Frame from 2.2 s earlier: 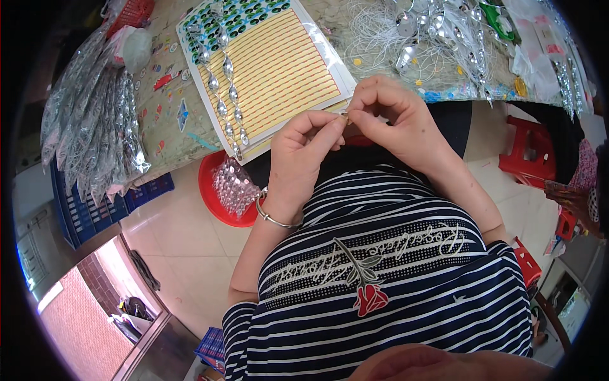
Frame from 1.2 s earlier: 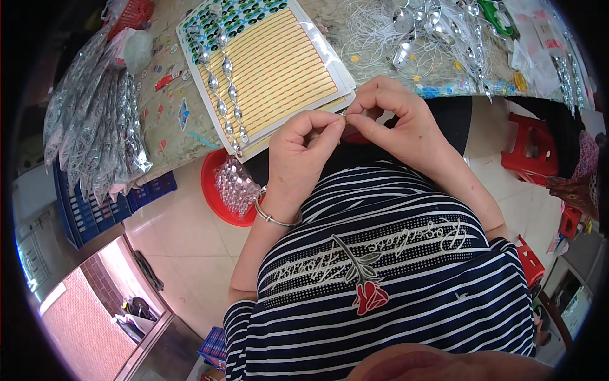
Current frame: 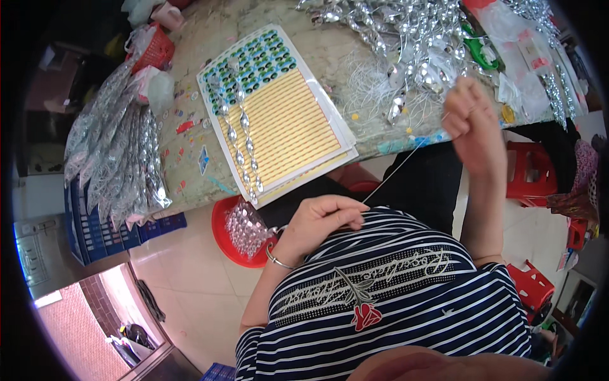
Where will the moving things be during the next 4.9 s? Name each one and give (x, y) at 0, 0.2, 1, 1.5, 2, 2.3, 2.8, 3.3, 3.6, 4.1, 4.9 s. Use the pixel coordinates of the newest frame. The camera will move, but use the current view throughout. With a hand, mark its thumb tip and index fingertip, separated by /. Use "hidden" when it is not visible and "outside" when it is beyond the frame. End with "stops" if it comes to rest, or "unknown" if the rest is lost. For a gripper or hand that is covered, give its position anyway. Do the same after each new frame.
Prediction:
twisted silver foil strip: (280, 230) (355, 208) (244, 117) (251, 120) stops
twisted silver foil strip: hidden hidden hidden hidden outside outside (326, 109) (308, 147) (321, 160) (323, 163) (316, 129)
thin white string: (398, 168) (387, 173) hidden hidden hidden hidden hidden hidden hidden hidden hidden
thin white string: hidden hidden hidden hidden hidden hidden hidden hidden hidden (355, 100) (341, 126)
left hand: (356, 214)/(363, 210) (348, 217)/(354, 206) (248, 137)/(241, 124) (276, 161)/(273, 142) (314, 179)/(317, 170) (313, 170)/(315, 159) (322, 137)/(326, 118) (311, 161)/(310, 155) (323, 175)/(326, 167) (327, 179)/(332, 173) (329, 150)/(328, 134)
right hand: (465, 91)/(460, 88) (427, 114)/(421, 116) (426, 94)/(420, 99) (365, 13)/outside outside outside (310, 156)/(299, 163) (358, 90)/(354, 86) (358, 109)/(354, 98) (353, 96)/(355, 89) (346, 118)/(346, 121)

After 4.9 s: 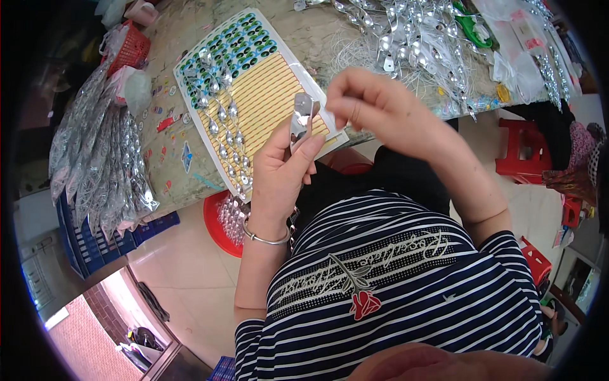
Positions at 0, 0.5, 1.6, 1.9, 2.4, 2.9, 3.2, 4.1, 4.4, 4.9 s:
twisted silver foil strip: (302, 116) (290, 134) (308, 146) (305, 138) (318, 138) (307, 134) (303, 134) (312, 138) (313, 139) (308, 142)
thin white string: (329, 112) (353, 119) (331, 159) (343, 132) (327, 133) (327, 147) (327, 151) (325, 155) (329, 140) (332, 141)
left hand: (318, 139)/(315, 121) (311, 151)/(313, 146) (325, 163)/(326, 161) (308, 152)/(318, 146) (321, 155)/(319, 134) (306, 152)/(313, 135) (300, 146)/(312, 138) (311, 150)/(320, 152) (313, 151)/(322, 152) (310, 155)/(311, 136)
right hand: (335, 103)/(335, 106) (358, 104)/(357, 104) (340, 164)/(335, 158) (366, 126)/(362, 129) (350, 135)/(337, 133) (346, 147)/(339, 145) (345, 152)/(339, 151) (332, 162)/(326, 144) (343, 147)/(341, 140) (351, 140)/(349, 140)

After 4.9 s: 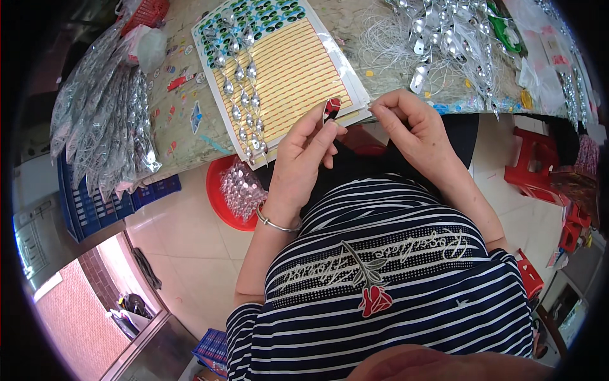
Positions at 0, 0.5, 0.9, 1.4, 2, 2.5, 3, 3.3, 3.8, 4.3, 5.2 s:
twisted silver foil strip: (330, 110) (329, 110) (331, 111) (332, 112) (334, 113) (335, 116) (333, 116) (332, 114) (336, 117) (351, 124) (349, 127)
thin white string: (356, 113) (359, 121) (359, 122) (358, 123) (355, 122) (356, 123) (358, 123) (357, 122) (357, 119) (348, 126) hidden
left hand: (332, 125)/(333, 106) (330, 124)/(330, 104) (332, 125)/(333, 106) (331, 126)/(333, 108) (332, 126)/(338, 115) (333, 128)/(340, 122) (330, 128)/(338, 121) (329, 127)/(337, 120) (336, 129)/(342, 122) (353, 143)/(351, 116) (351, 144)/(349, 125)
right hand: (377, 114)/(374, 114) (377, 119)/(374, 119) (377, 124)/(376, 126) (376, 127)/(376, 129) (374, 126)/(372, 127) (374, 129)/(373, 129) (375, 129)/(375, 130) (378, 125)/(375, 127) (376, 127)/(373, 126) (369, 126)/(369, 121) (364, 134)/(367, 130)

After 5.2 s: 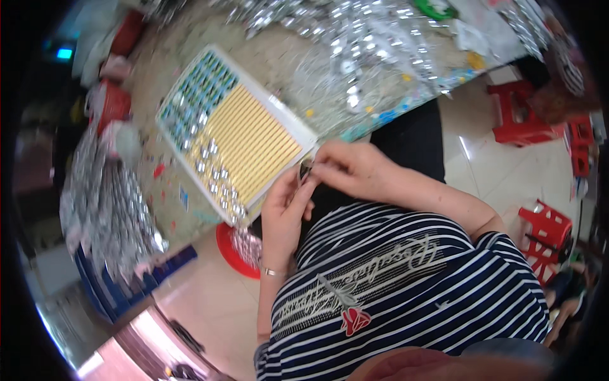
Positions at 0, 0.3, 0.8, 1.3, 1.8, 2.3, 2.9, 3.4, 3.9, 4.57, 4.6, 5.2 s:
twisted silver foil strip: (304, 171) (306, 179) (308, 181) (327, 188) (312, 201) (326, 197) (271, 253) (306, 220) hidden hidden hidden hidden
thin white string: hidden hidden hidden (322, 194) (325, 184) (327, 169) (324, 178) (339, 183) (324, 173) (319, 167) (320, 165) (321, 172)
left hand: (311, 186)/(307, 168) (310, 185)/(310, 169) (313, 196)/(316, 180) (329, 205)/(311, 173) (331, 205)/(314, 175) (335, 211)/(324, 181) (339, 193)/(342, 185) (304, 214)/(307, 208) (314, 190)/(318, 186) (317, 186)/(322, 182) (316, 186)/(321, 182) (322, 188)/(327, 184)
right hand: (318, 173)/(322, 168) (319, 168)/(319, 171) (310, 165)/(319, 183) (333, 167)/(331, 180) (337, 189)/(333, 182) (333, 175)/(331, 179) (330, 176)/(330, 179) (376, 147)/(378, 147) (338, 162)/(338, 158) (327, 151)/(325, 151) (330, 145)/(326, 145) (329, 167)/(316, 174)

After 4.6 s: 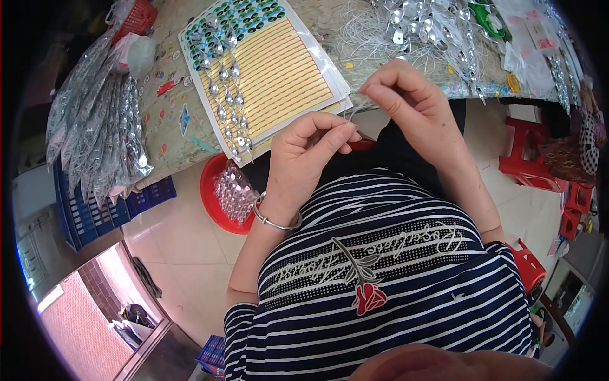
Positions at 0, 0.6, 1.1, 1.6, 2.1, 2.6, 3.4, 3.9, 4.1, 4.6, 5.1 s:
thin white string: (357, 110) (353, 118) (359, 127) (359, 123) (358, 123) (359, 131) (354, 113) (349, 116) stops
left hand: (345, 131)/(350, 129) (349, 136)/(354, 134) (355, 142)/(359, 143) (353, 142)/(357, 142) (352, 140)/(357, 139) (356, 146)/(359, 144) (354, 125)/(358, 119) (344, 128)/(348, 127) (345, 130)/(348, 129) (346, 133)/(350, 129) (341, 131)/(346, 132)
right hand: (375, 92)/(369, 92) (366, 114)/(346, 120) (363, 110)/(346, 118) (373, 103)/(360, 102) (372, 112)/(360, 112) (363, 117)/(356, 118) (367, 115)/(361, 112) (368, 113)/(357, 115) (362, 116)/(355, 115) (363, 116)/(360, 118) (371, 113)/(358, 112)

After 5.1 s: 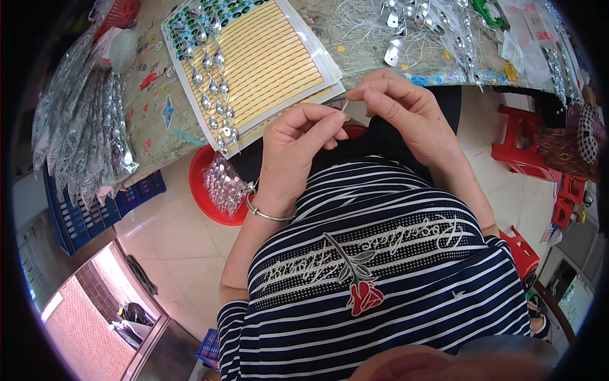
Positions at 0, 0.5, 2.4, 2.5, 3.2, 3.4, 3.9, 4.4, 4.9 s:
thin white string: (344, 105) (351, 117) (336, 132) (334, 133) (343, 125) (344, 123) (350, 126) hidden hidden
left hand: (335, 118)/(340, 119) (344, 127)/(346, 125) (317, 151)/(320, 146) (316, 151)/(319, 145) (326, 142)/(329, 138) (329, 137)/(333, 134) (340, 138)/(345, 133) (322, 129)/(329, 131) (328, 114)/(333, 119)
right hand: (368, 99)/(353, 98) (364, 117)/(365, 110) (352, 116)/(351, 120) (352, 118)/(351, 122) (367, 106)/(363, 120) (377, 101)/(372, 115) (364, 126)/(354, 123) (345, 145)/(335, 136) (346, 124)/(344, 116)

